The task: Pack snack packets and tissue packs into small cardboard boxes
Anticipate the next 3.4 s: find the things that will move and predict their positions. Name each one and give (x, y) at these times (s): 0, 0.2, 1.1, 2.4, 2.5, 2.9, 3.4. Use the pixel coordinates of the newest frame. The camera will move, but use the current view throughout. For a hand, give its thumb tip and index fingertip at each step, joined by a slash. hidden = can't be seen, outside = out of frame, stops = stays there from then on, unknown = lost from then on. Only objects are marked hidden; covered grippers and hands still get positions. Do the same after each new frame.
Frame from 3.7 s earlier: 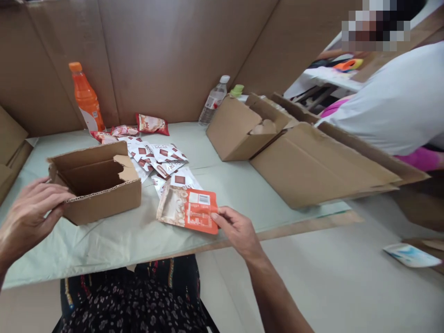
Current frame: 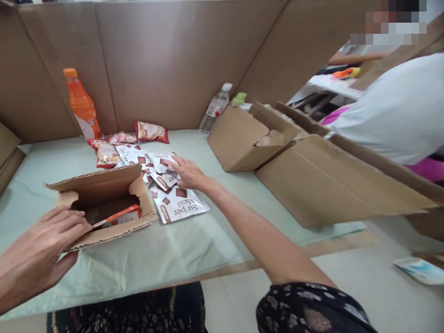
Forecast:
small taped cardboard box: (105, 209) (102, 212) (114, 220) (113, 216) (109, 214) stops
white Super Meal packet: (163, 163) (163, 161) hidden (96, 211) (95, 216) (105, 210) (105, 210)
white Super Meal packet: (180, 203) (180, 203) (180, 203) (180, 203) (180, 203) (174, 201) (172, 195)
left hand: (74, 238)/(94, 233) (63, 239)/(92, 224) (78, 249)/(89, 245) (71, 247)/(82, 232) (70, 244)/(83, 229) (72, 239)/(83, 223) (67, 243)/(82, 225)
right hand: (179, 180)/(162, 163) (170, 173)/(159, 164) unknown

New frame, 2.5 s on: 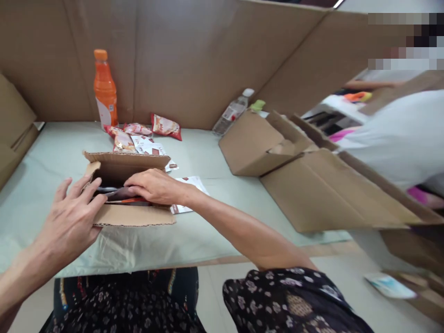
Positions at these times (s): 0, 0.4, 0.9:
white Super Meal packet: (119, 193) (129, 188) (129, 188)
right hand: (134, 186)/(127, 189) (201, 213)/(181, 190) (197, 194)/(182, 189)

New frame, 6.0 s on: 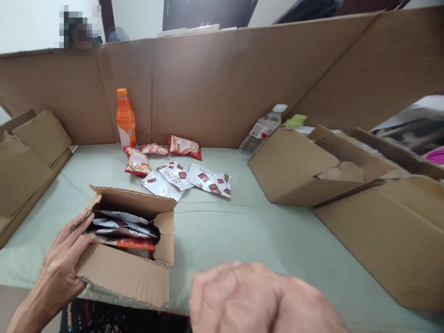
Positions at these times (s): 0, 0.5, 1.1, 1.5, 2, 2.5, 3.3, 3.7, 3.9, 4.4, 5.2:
small taped cardboard box: (128, 248) (129, 246) (133, 246) (134, 242) (134, 241) (135, 242) (128, 236) (126, 235) (125, 229) (133, 229) (132, 228)
white Super Meal packet: (210, 181) (210, 181) (210, 173) (254, 131) (131, 216) (129, 222) (131, 219) (131, 219) hidden hidden hidden
left hand: (77, 262)/(96, 243) (85, 255)/(99, 240) (81, 260)/(100, 242) (85, 262)/(101, 241) (89, 262)/(103, 243) (88, 265)/(104, 244) (85, 261)/(98, 226) (92, 248)/(96, 225) (102, 225)/(96, 199) (111, 222)/(115, 209) (106, 222)/(109, 207)

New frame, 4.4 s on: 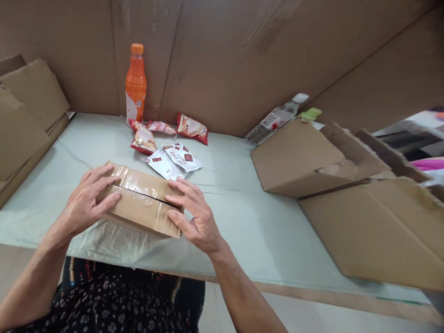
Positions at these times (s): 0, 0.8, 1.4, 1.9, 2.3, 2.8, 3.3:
small taped cardboard box: (141, 201) (141, 200) (142, 200) (159, 209) (169, 216) (212, 227) (224, 226)
left hand: (120, 193)/(120, 180) (114, 192)/(115, 178) (111, 190)/(113, 179) (122, 196)/(123, 183) (132, 199)/(132, 186) (168, 202)/(167, 190) (170, 201)/(168, 178)
right hand: (168, 211)/(163, 199) (165, 248)/(164, 198) (161, 249)/(163, 198) (175, 265)/(179, 208) (180, 271)/(187, 213) (222, 285)/(227, 230) (244, 287)/(247, 237)

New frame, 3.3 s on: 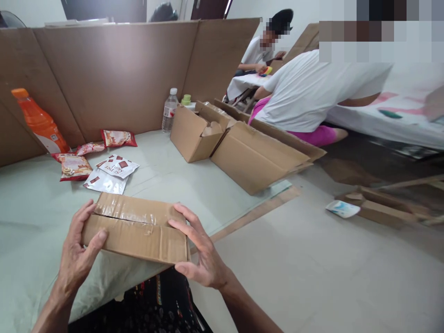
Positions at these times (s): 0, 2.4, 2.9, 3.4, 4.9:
small taped cardboard box: (137, 228) hidden hidden (209, 168) (209, 168)
small cardboard box with torn flaps: outside outside outside outside (39, 220)
left hand: (102, 228)/(96, 206) (61, 224)/(64, 220) unknown

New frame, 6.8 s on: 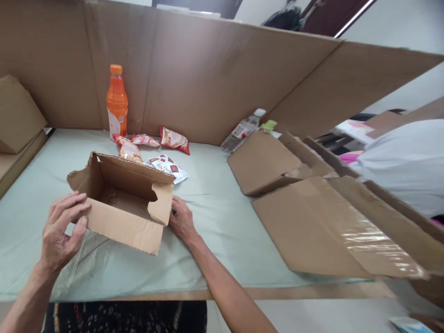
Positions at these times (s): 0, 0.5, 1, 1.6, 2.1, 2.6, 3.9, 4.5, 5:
small cardboard box with torn flaps: (125, 201) (125, 201) (125, 201) (127, 199) (123, 202) (126, 219) (129, 217) (128, 214) (115, 192)
red snack packet: (128, 149) (128, 149) (128, 149) (128, 149) (128, 149) (128, 149) (143, 165) (210, 174) (154, 287)
left hand: (84, 215)/(91, 207) (85, 213)/(93, 204) (86, 213)/(93, 203) (92, 218)/(95, 202) (72, 215)/(92, 208) (80, 233)/(96, 223) (81, 230)/(96, 219) (90, 243)/(98, 220) (81, 253)/(93, 234)
right hand: (167, 206)/(160, 203) (164, 207)/(159, 201) (165, 207)/(160, 197) (163, 193)/(159, 193) (168, 203)/(163, 197) (158, 175)/(154, 172) (147, 166)/(151, 167) (205, 159)/(194, 155) (153, 230)/(146, 224)

